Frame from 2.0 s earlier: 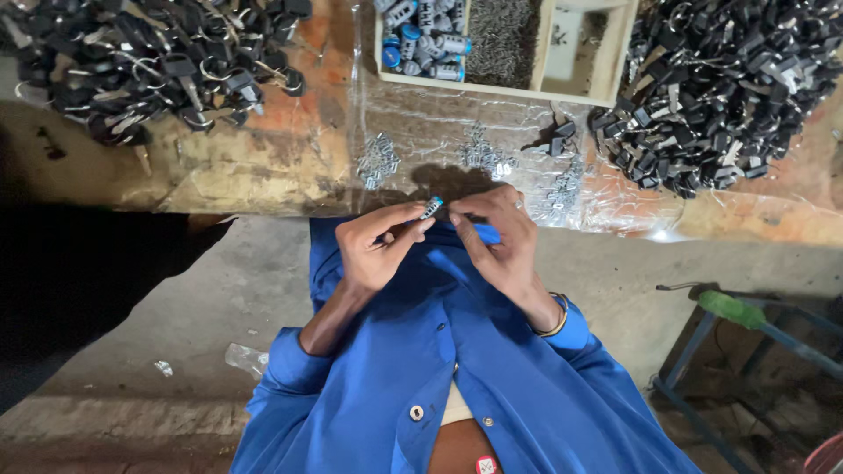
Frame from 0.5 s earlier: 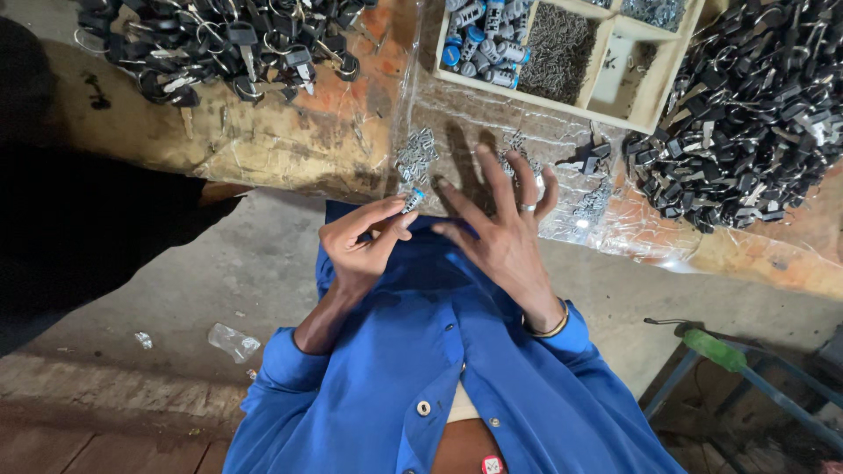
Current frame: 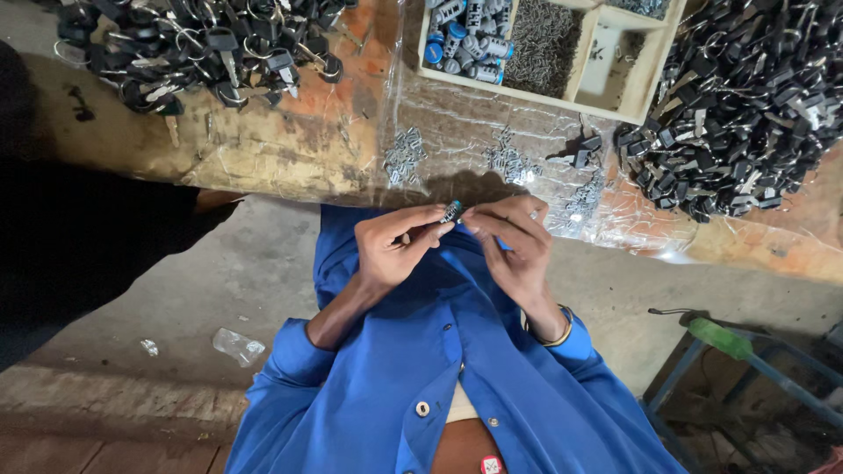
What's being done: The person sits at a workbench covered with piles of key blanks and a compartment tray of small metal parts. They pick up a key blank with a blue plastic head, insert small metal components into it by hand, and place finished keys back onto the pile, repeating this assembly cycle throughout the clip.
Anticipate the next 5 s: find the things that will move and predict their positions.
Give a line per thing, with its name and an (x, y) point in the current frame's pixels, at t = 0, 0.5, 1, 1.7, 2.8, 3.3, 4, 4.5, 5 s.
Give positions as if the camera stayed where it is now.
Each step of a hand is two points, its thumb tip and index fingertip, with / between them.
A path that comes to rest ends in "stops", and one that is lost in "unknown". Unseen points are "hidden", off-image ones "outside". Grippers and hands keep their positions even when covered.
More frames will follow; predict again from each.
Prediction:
right hand: (472, 225)/(469, 218) (473, 215)/(466, 192) (476, 237)/(494, 195) (498, 203)/(504, 198) (471, 227)/(472, 219) (469, 234)/(466, 219) (481, 224)/(503, 186) (468, 230)/(472, 222) (455, 227)/(475, 218)

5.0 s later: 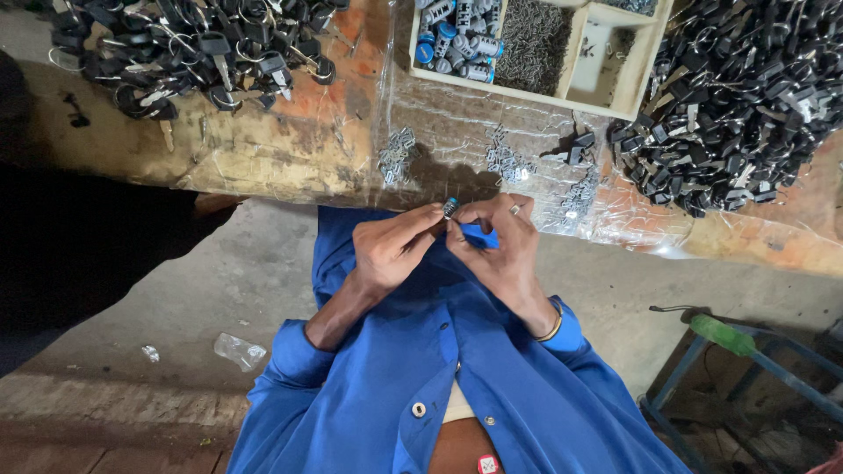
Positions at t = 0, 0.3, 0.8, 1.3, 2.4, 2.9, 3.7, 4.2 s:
blue-capped lock cylinder: (448, 208) (452, 206) (467, 213) (484, 220) hidden hidden hidden hidden
black-headed keys on a ring: (576, 147) (576, 147) (576, 147) (572, 249) hidden hidden hidden hidden
black-headed keys on a ring: hidden hidden hidden hidden hidden hidden (721, 144) (591, 133)
left hand: (433, 228)/(436, 210) (438, 225)/(439, 209) (463, 245)/(470, 231) (473, 225)/(476, 213) (485, 226)/(480, 213) (491, 211)/(494, 194) (508, 60)/(505, 40) (533, 44)/(540, 14)
right hand: (449, 226)/(469, 216) (454, 222)/(471, 215) (474, 249)/(486, 227) (585, 225)/(602, 208) unknown

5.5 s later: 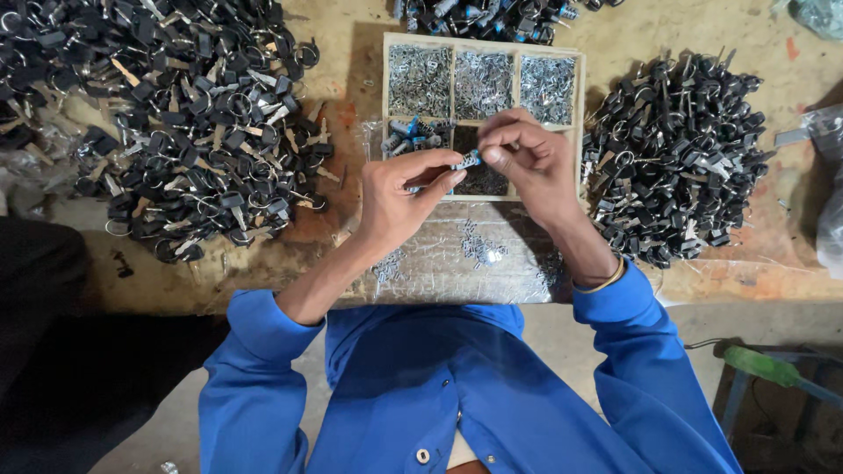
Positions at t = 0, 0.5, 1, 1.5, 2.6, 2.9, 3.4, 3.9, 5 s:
right hand: (484, 157)/(484, 149) (474, 159)/(469, 154) (478, 169)/(483, 155) (474, 164)/(468, 155) (474, 168)/(471, 156) (478, 165)/(474, 155) (473, 174)/(472, 161) (473, 169)/(464, 161) (479, 170)/(483, 156)

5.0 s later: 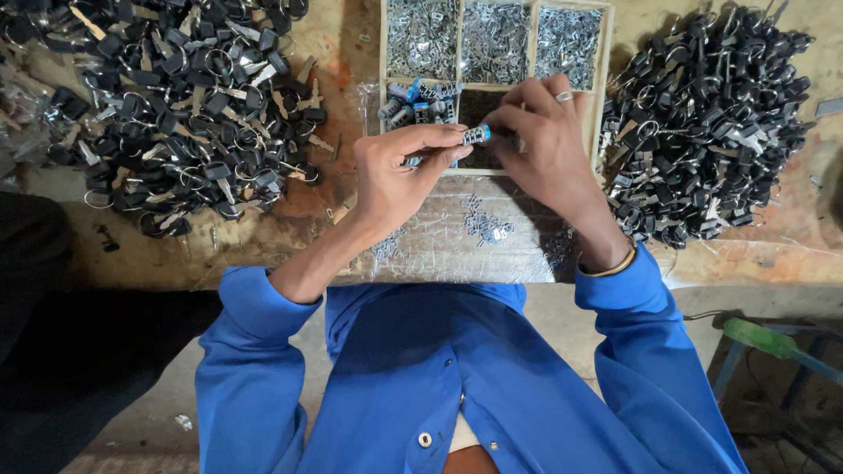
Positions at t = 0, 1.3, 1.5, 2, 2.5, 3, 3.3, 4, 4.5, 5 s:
blue-capped lock cylinder: (476, 134) (475, 136) (471, 138) (478, 141) (471, 145) (477, 141) (473, 146) (450, 295) (418, 305) (420, 293)
left hand: (458, 146)/(457, 132) (461, 150)/(459, 134) (461, 151)/(459, 135) (463, 155)/(462, 139) (461, 153)/(461, 138) (463, 152)/(460, 136) (459, 157)/(455, 145) (442, 303)/(434, 293) (415, 311)/(405, 300) (416, 300)/(409, 289)
right hand: (487, 142)/(491, 127) (488, 133)/(485, 120) (484, 140)/(483, 125) (493, 133)/(492, 123) (485, 143)/(476, 129) (744, 435)/(712, 405) outside (544, 209)/(551, 192) (444, 289)/(458, 271) (453, 288)/(455, 282)

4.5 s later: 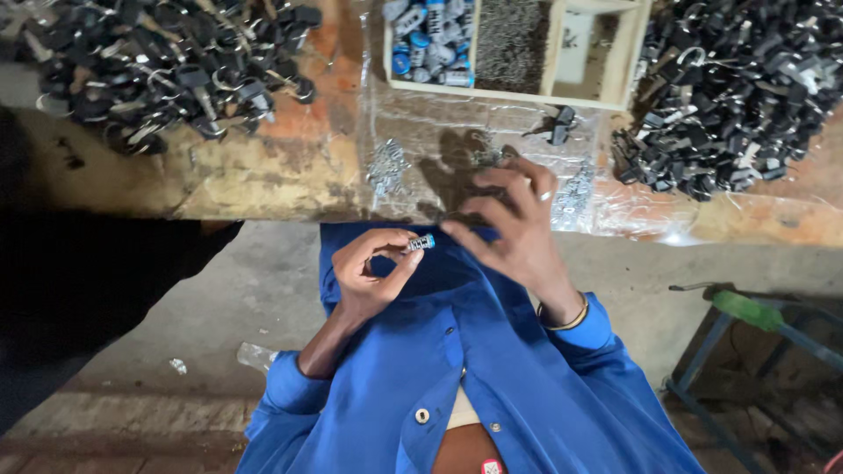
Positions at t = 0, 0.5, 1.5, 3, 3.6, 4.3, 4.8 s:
blue-capped lock cylinder: (420, 244) (423, 230) (451, 218) (460, 221) (458, 219) (394, 214) (437, 218)
left hand: (416, 251)/(406, 238) (418, 238)/(411, 225) (444, 231)/(438, 216) (455, 233)/(448, 219) (452, 232)/(445, 217) (391, 229)/(381, 218) (427, 234)/(423, 218)
right hand: (450, 225)/(468, 205) (459, 227)/(462, 219) (480, 227)/(486, 200) (517, 234)/(528, 217) (477, 232)/(481, 223) (419, 237)/(411, 206) (470, 219)/(475, 213)

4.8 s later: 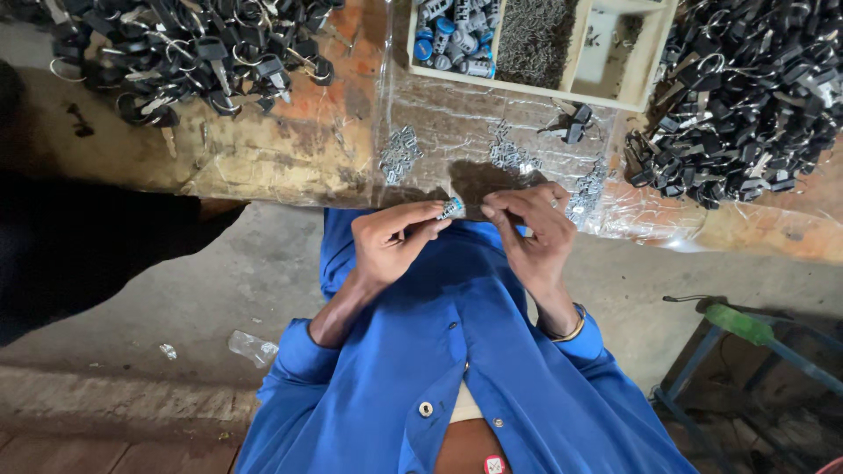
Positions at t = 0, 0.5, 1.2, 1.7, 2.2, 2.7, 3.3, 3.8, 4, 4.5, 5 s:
blue-capped lock cylinder: (449, 208) (456, 207) (436, 206) (444, 207) (453, 208) (454, 207) (449, 206) (449, 206) (450, 205) (463, 215) (477, 227)
black-headed keys on a ring: (573, 124) (573, 124) (573, 124) (573, 124) (573, 124) (573, 124) (573, 124) (573, 124) (573, 124) (573, 124) (593, 173)
left hand: (438, 224)/(435, 207) (448, 222)/(444, 205) (427, 222)/(423, 207) (432, 224)/(430, 206) (444, 222)/(438, 206) (438, 224)/(440, 211) (441, 221)/(434, 206) (444, 222)/(435, 207) (441, 224)/(436, 207) (466, 249)/(470, 235) (481, 235)/(476, 213)
right hand: (484, 211)/(490, 204) (468, 219)/(480, 208) (474, 192)/(479, 165) (483, 229)/(497, 202) (486, 220)/(488, 214) (455, 226)/(464, 213) (476, 231)/(475, 221) (464, 222)/(464, 215) (456, 224)/(461, 214) (469, 245)/(483, 227) (583, 184)/(606, 173)

